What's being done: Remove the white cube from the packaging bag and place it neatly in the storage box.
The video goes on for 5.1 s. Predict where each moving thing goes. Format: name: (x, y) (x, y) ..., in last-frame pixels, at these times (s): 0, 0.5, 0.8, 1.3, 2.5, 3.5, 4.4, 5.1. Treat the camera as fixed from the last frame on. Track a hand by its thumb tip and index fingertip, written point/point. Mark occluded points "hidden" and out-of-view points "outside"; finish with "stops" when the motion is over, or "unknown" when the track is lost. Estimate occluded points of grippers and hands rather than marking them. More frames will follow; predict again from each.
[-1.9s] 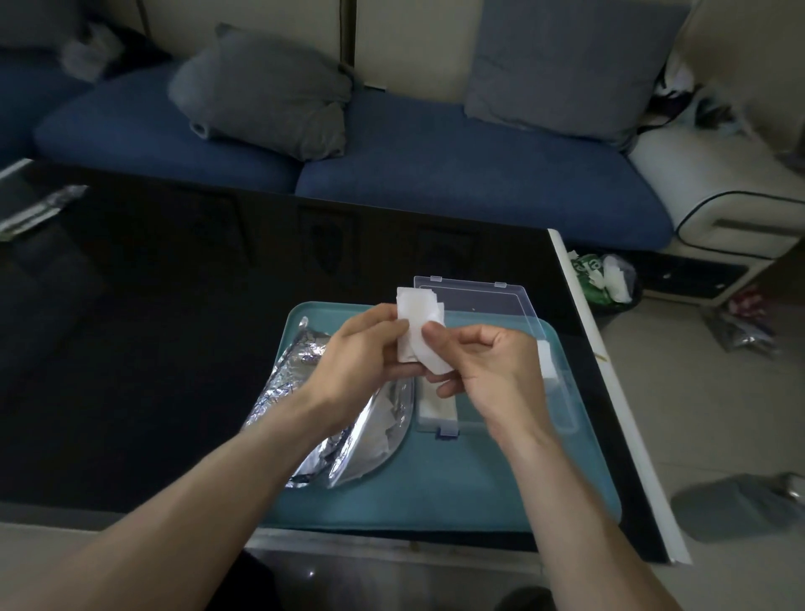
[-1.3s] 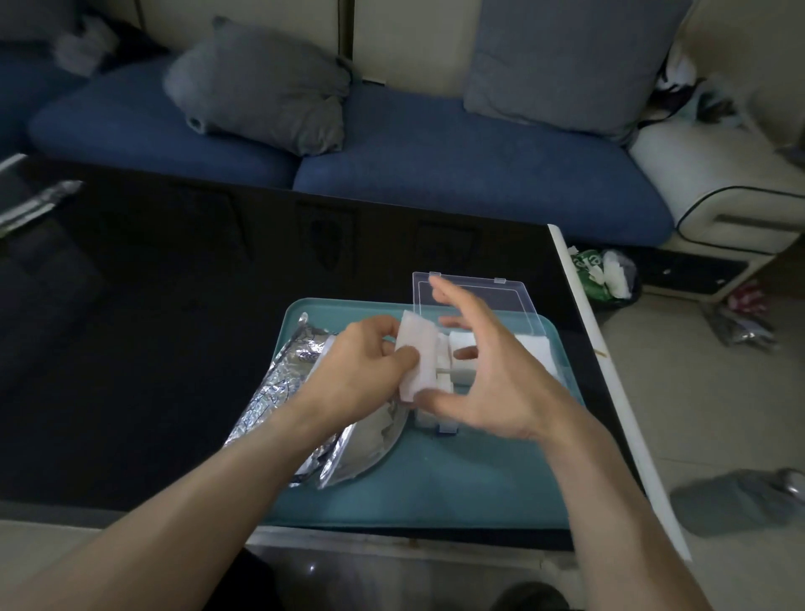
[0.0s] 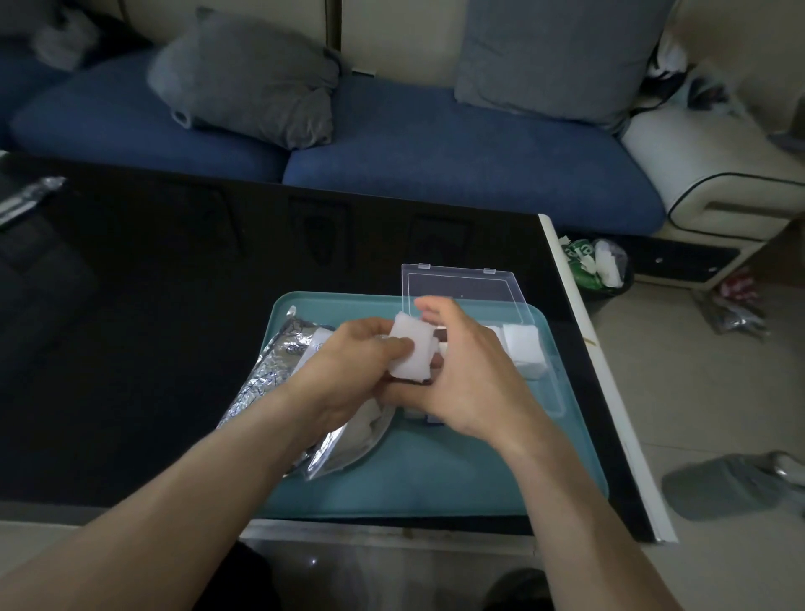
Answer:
silver foil packaging bag: (302, 397) (302, 397) (302, 397) (302, 397) (282, 418) (299, 392) stops
stack of white square pads: (413, 348) (406, 338) (420, 352) (386, 343) (314, 342) (382, 345) (395, 365) (397, 357)
left hand: (408, 349)/(419, 343) (390, 318)/(401, 330) (418, 322)/(429, 343) (428, 317)/(429, 335) (311, 348)/(309, 364) (417, 327)/(419, 350) (422, 327)/(448, 339) (421, 325)/(441, 343)
right hand: (373, 395)/(411, 300) (412, 341)/(415, 340) (416, 342)/(441, 331) (399, 343)/(409, 310) (322, 392)/(333, 369) (424, 330)/(438, 310) (397, 380)/(408, 308) (458, 318)/(455, 301)

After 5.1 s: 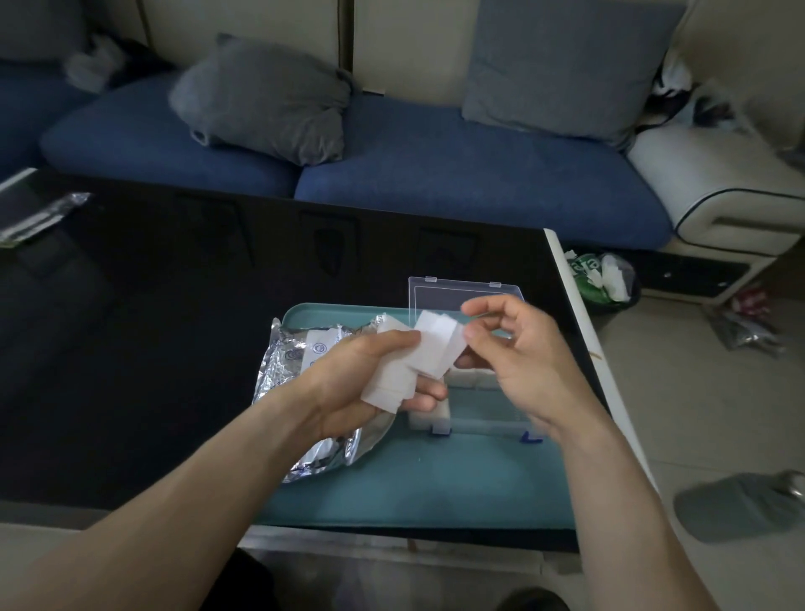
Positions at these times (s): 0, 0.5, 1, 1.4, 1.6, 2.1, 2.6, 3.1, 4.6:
silver foil packaging bag: (314, 397) (314, 397) (314, 397) (314, 397) (314, 397) (314, 397) (298, 421) (285, 421) (324, 405)
stack of white square pads: (402, 368) (404, 373) (401, 369) (411, 380) (412, 388) (350, 315) hidden hidden (360, 327)
left hand: (426, 336)/(445, 354) (427, 310)/(466, 356) (442, 350)/(441, 353) (450, 366)/(459, 367) (455, 375)/(458, 373) (390, 308)/(367, 308) (321, 354)/(309, 366) (305, 353)/(305, 366) (416, 317)/(396, 310)
right hand: (462, 330)/(460, 314) (440, 333)/(445, 319) (390, 409)/(403, 330) (380, 426)/(397, 333) (378, 433)/(394, 337) (390, 404)/(417, 336) (354, 434)/(352, 349) (331, 422)/(333, 365) (430, 335)/(435, 327)

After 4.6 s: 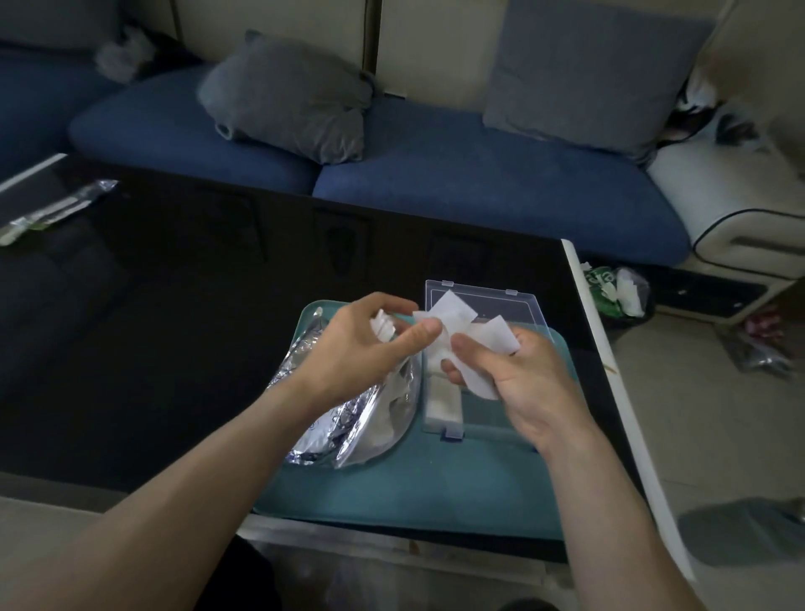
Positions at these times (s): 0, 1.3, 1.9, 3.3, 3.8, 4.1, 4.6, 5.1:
stack of white square pads: (384, 326) (398, 328) (395, 329) (425, 362) (418, 354) (414, 342) (409, 328) (419, 324)
left hand: (441, 320)/(419, 311) (448, 336)/(430, 333) (427, 335)/(418, 339) (452, 346)/(448, 362) (444, 347)/(447, 357) (430, 323)/(439, 337) (412, 308)/(422, 320) (462, 313)/(446, 344)
right hand: (452, 338)/(456, 331) (472, 316)/(484, 324) (460, 352)/(473, 345) (445, 358)/(467, 345) (465, 314)/(469, 308) (446, 349)/(446, 344) (451, 334)/(450, 335) (432, 334)/(458, 349)

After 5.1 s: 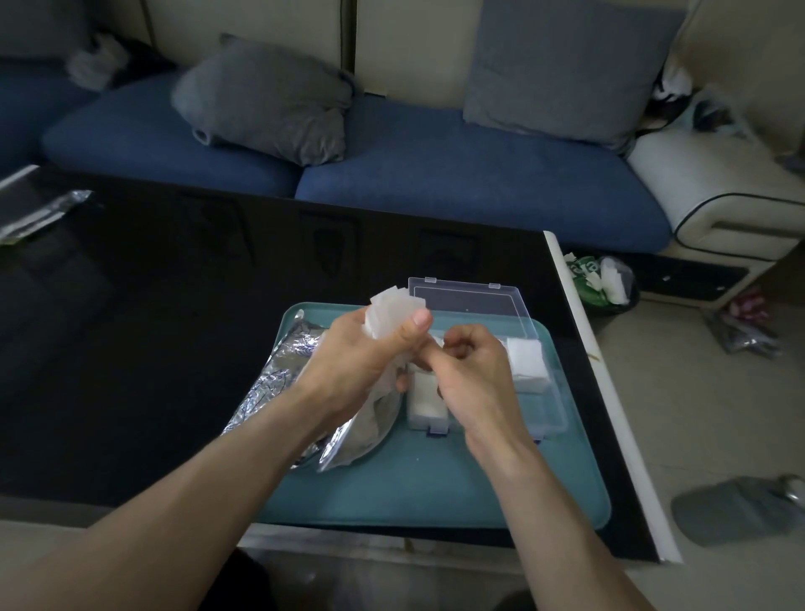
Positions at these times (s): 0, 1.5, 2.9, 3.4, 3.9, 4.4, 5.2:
stack of white square pads: (394, 321) (417, 368) (441, 408) (450, 405) (461, 416) (467, 424) (460, 403)
left hand: (434, 309)/(424, 340) (422, 303)/(461, 349) (478, 388)/(482, 382) (478, 414)/(482, 388) (488, 440)/(494, 417) (484, 486)/(498, 446) (442, 426)/(428, 422)
right hand: (409, 331)/(436, 344) (446, 355)/(438, 330) (405, 452)/(414, 354) (408, 450)/(419, 367) (445, 472)/(426, 384) (459, 439)/(450, 429) (470, 386)/(474, 372)

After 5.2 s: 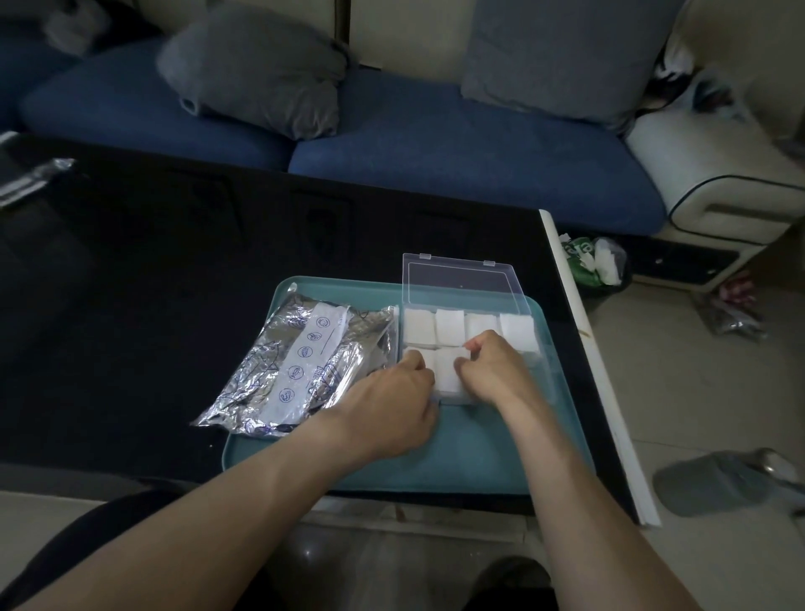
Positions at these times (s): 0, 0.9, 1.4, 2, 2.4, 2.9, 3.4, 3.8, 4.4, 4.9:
silver foil packaging bag: (304, 365) (304, 365) (314, 375) (293, 382) (290, 379) (298, 385) (295, 383) (300, 359) stops
stack of white square pads: hidden hidden hidden (335, 381) (343, 359) (352, 365) (356, 354) (420, 313) stops
left hand: (434, 396)/(420, 393) (438, 391)/(433, 376) (350, 335)/(329, 315) (299, 328)/(315, 340) (290, 319)/(298, 319) (317, 323)/(321, 330) (314, 323)/(316, 328) (359, 326)/(338, 292) (399, 318)/(398, 281) (400, 324)/(401, 294)
right hand: (463, 359)/(467, 346) (454, 361)/(471, 353) (439, 336)/(432, 330) (331, 401)/(321, 354) (344, 361)/(344, 342) (354, 369)/(367, 347) (348, 357)/(356, 329) (430, 309)/(447, 288) (430, 296)/(450, 275) (437, 287)/(443, 281)

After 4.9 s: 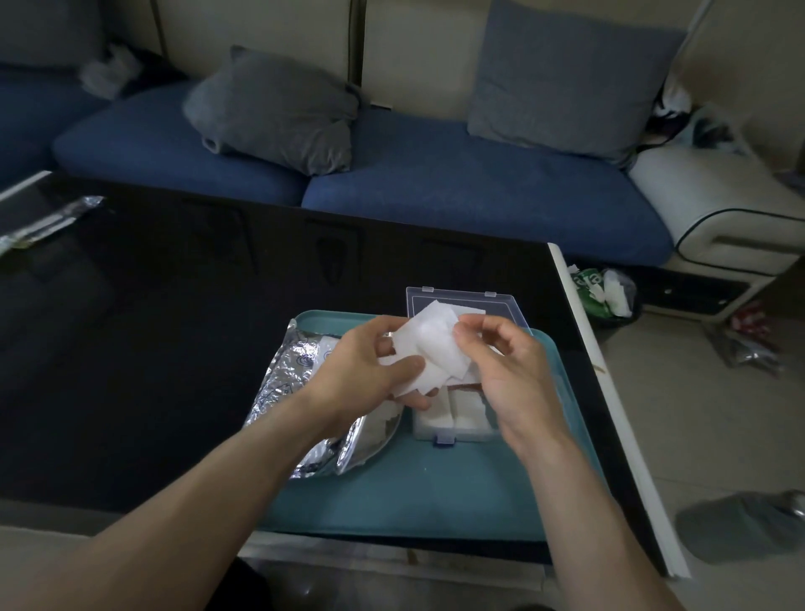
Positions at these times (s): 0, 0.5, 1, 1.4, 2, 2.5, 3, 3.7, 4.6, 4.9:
stack of white square pads: (435, 349) (428, 371) (430, 368) (415, 367) (413, 370) (413, 374) (417, 376) (428, 374) (419, 374) (421, 376)
left hand: (418, 363)/(418, 333) (443, 348)/(444, 363) (433, 384)/(445, 371) (442, 375)/(461, 366) (438, 331)/(465, 362) (423, 331)/(466, 370) (420, 332)/(456, 367) (437, 370)/(447, 367) (419, 311)/(481, 372) (410, 309)/(478, 375)
right hand: (454, 327)/(459, 320) (444, 352)/(458, 334) (440, 367)/(455, 329) (444, 356)/(447, 339) (476, 322)/(477, 320) (423, 404)/(438, 382) (425, 413)/(448, 379) (467, 362)/(476, 352) (419, 391)/(430, 355) (424, 402)/(442, 364)

